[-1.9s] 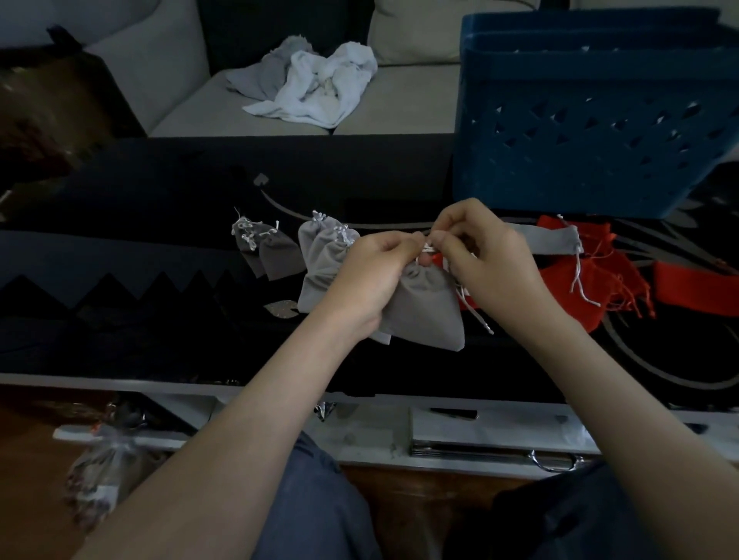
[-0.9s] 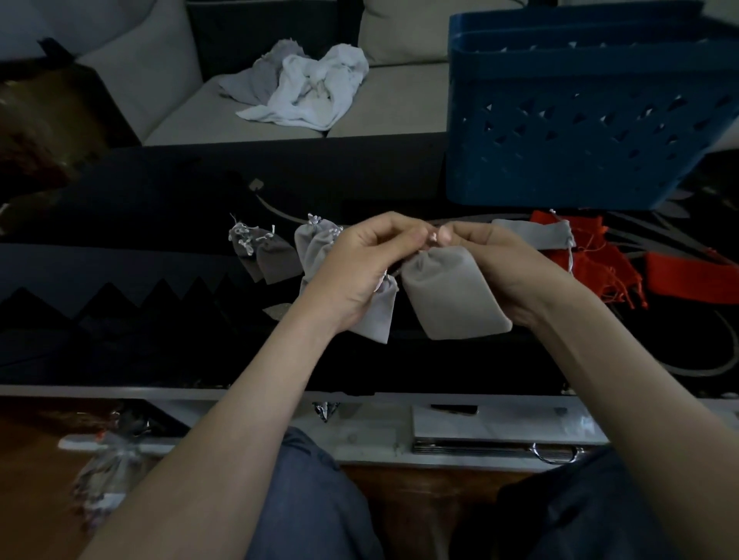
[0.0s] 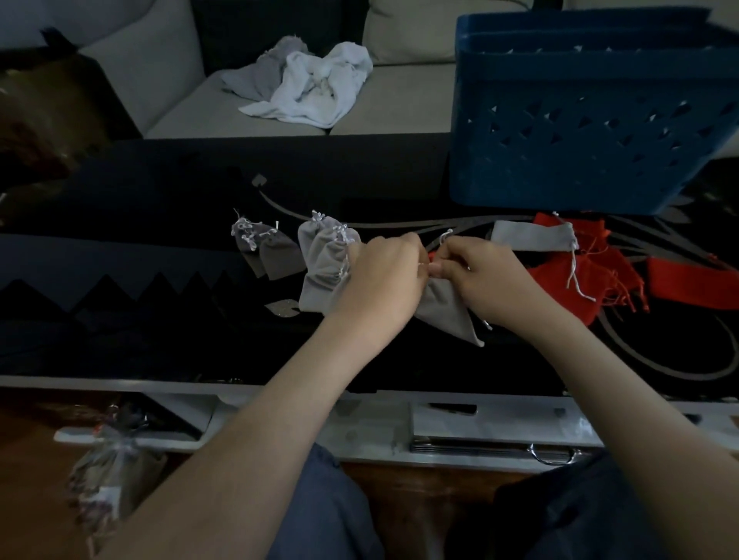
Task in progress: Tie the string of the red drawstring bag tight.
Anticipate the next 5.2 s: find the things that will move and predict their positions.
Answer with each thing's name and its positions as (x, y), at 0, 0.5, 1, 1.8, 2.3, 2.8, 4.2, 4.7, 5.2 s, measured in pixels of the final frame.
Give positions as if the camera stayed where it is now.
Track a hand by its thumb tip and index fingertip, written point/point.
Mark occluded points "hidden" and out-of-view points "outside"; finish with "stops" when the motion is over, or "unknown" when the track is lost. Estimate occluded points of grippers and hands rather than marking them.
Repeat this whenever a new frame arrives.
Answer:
gray drawstring pouch: (446, 307) (454, 285) (452, 280) (431, 253) (412, 280) (383, 312) (365, 321) stops
gray drawstring pouch: hidden (480, 275) (480, 275) (480, 275) (480, 275) (480, 275) (448, 271) (434, 333) (422, 326)
left hand: (423, 252)/(423, 251) (430, 237)/(432, 238) (446, 227)/(438, 231) (392, 213)/(382, 220) (367, 214)/(367, 242) (371, 217)/(384, 263) (438, 239)/(422, 252) (448, 246)/(409, 294) (430, 259)/(411, 278)
right hand: (429, 261)/(435, 271) (455, 226)/(432, 236) (450, 224)/(438, 233) (448, 202)/(438, 221) (432, 265)/(429, 238) (389, 286)/(409, 260) (455, 240)/(440, 226) (452, 269)/(487, 300) (446, 287)/(452, 282)

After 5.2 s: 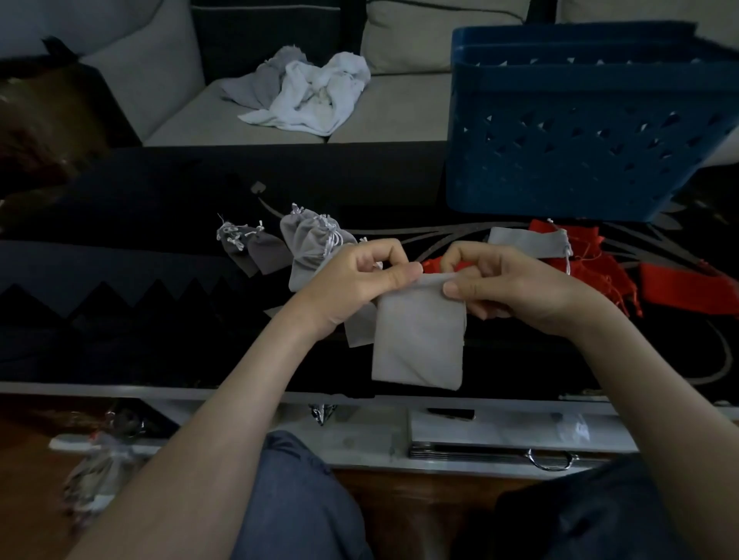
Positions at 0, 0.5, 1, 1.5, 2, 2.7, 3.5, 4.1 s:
gray drawstring pouch: (419, 331) (410, 321) (418, 314) (435, 293) (426, 321) (447, 310) (424, 289) (423, 301)
left hand: (426, 266)/(408, 284) (407, 259)/(397, 283) (393, 253)/(399, 250) (381, 221)/(360, 274) (424, 221)/(417, 258) (450, 257)/(444, 269) (415, 243)/(424, 260) (412, 236)/(415, 243)
right hand: (442, 292)/(448, 288) (445, 280)/(454, 297) (452, 269)/(435, 271) (483, 248)/(473, 259) (424, 274)/(419, 282) (436, 250)/(437, 247) (430, 271)/(418, 276) (435, 275)/(452, 293)

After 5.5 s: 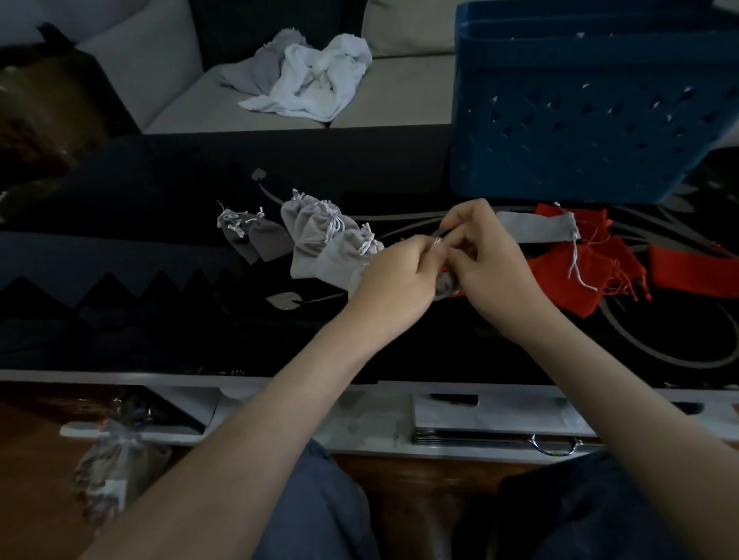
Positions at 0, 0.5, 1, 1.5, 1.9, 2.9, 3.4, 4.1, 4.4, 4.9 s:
left hand: (441, 241)/(450, 252) (427, 226)/(432, 263) (436, 245)/(440, 272) (436, 235)/(451, 248) (428, 226)/(442, 232) (429, 243)/(436, 248) (434, 242)/(433, 241) (425, 235)/(427, 236) (432, 232)/(429, 218) (406, 230)/(405, 245)
right hand: (442, 249)/(440, 228) (438, 229)/(437, 234) (437, 233)/(440, 235) (421, 254)/(438, 270) (426, 235)/(435, 256) (431, 236)/(437, 262) (434, 236)/(442, 259) (432, 236)/(417, 247) (439, 239)/(430, 252) (438, 237)/(434, 253)

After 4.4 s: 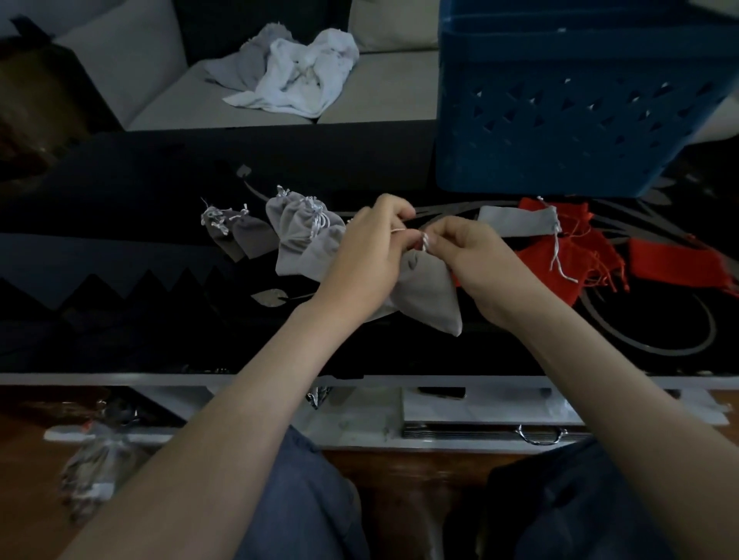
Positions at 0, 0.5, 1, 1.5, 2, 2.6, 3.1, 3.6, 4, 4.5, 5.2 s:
gray drawstring pouch: (426, 291) (417, 283) (422, 275) (369, 291) (371, 293) (394, 296) stops
gray drawstring pouch: (518, 221) (518, 221) (518, 221) (518, 221) (518, 221) (504, 219) (503, 212) (461, 209) (422, 238) (407, 248) (405, 258)
left hand: (414, 226)/(412, 213) (389, 225)/(388, 240) (389, 237)/(384, 255) (375, 274)/(361, 271) (361, 248)/(359, 225) (450, 242)/(454, 246) (456, 249)/(449, 263) (397, 195)/(445, 233) (385, 191)/(413, 201) (365, 186)/(403, 194) (362, 180)/(380, 220)
right hand: (422, 233)/(414, 247) (421, 231)/(416, 247) (435, 236)/(420, 250) (385, 272)/(386, 260) (382, 278)/(390, 262) (518, 248)/(513, 212) (535, 235)/(520, 227) (494, 193)/(478, 179) (443, 215)/(456, 183) (443, 209)/(437, 231) (467, 199)/(467, 219)

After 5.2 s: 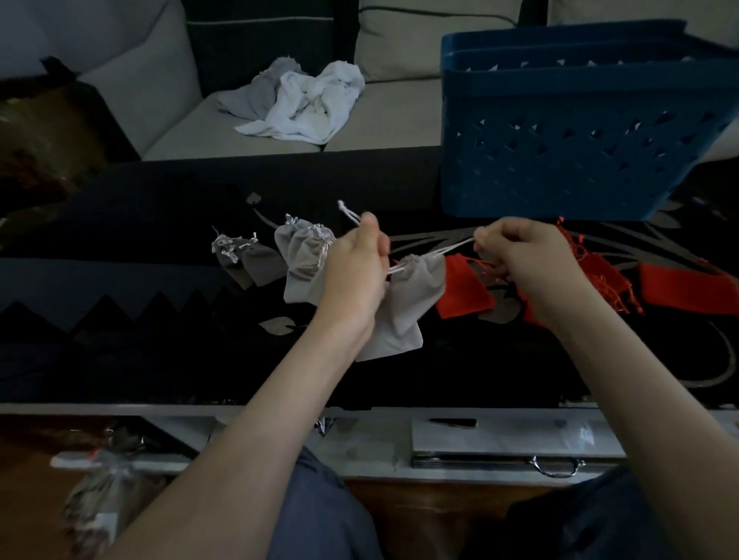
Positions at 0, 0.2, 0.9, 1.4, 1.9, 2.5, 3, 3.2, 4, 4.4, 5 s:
gray drawstring pouch: (412, 291) (420, 301) (446, 302) (459, 317) (460, 321) (449, 293) (465, 270) (436, 284) (425, 289) (429, 296) (435, 300)
left hand: (369, 212)/(387, 251) (403, 239)/(427, 269) (436, 240)/(454, 268) (406, 228)/(427, 248) (414, 246)/(414, 245) (420, 232)/(430, 235) (382, 230)/(394, 268) (393, 218)/(418, 250) (405, 230)/(412, 234) (412, 237)/(426, 238) (425, 255)/(436, 255)
right hand: (474, 228)/(474, 248) (469, 232)/(472, 245) (433, 234)/(434, 211) (436, 267)/(421, 230) (443, 254)/(423, 239) (466, 225)/(461, 230) (516, 211)/(535, 204) (446, 234)/(436, 230) (423, 246)/(422, 252) (421, 245)/(427, 242) (432, 242)/(434, 243)

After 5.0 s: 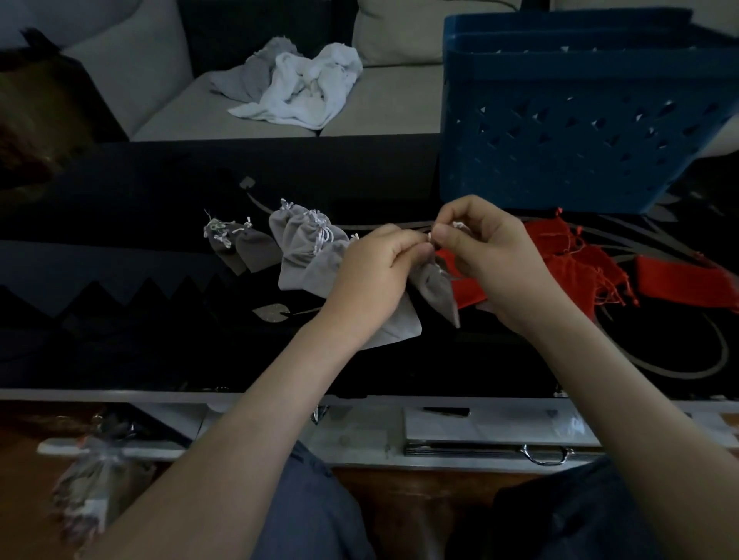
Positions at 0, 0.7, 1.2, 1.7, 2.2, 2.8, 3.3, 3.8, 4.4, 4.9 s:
gray drawstring pouch: (435, 288) (438, 274) (417, 284) (424, 294) (427, 306) (427, 306) (427, 307) (428, 315) (427, 300) (430, 295)
left hand: (425, 243)/(435, 243) (424, 233)/(441, 235) (407, 229)/(426, 227) (411, 244)/(427, 247) (416, 245)/(431, 249) (414, 243)/(432, 244) (416, 232)/(424, 250) (423, 242)/(433, 252) (415, 228)/(426, 238) (409, 222)/(423, 220)
right hand: (432, 230)/(434, 230) (436, 217)/(442, 215) (416, 258)/(421, 258) (447, 238)/(459, 267) (424, 254)/(421, 236) (426, 240)/(430, 242) (423, 243)/(422, 244) (434, 238)/(430, 248) (418, 246)/(415, 261) (417, 236)/(407, 249)

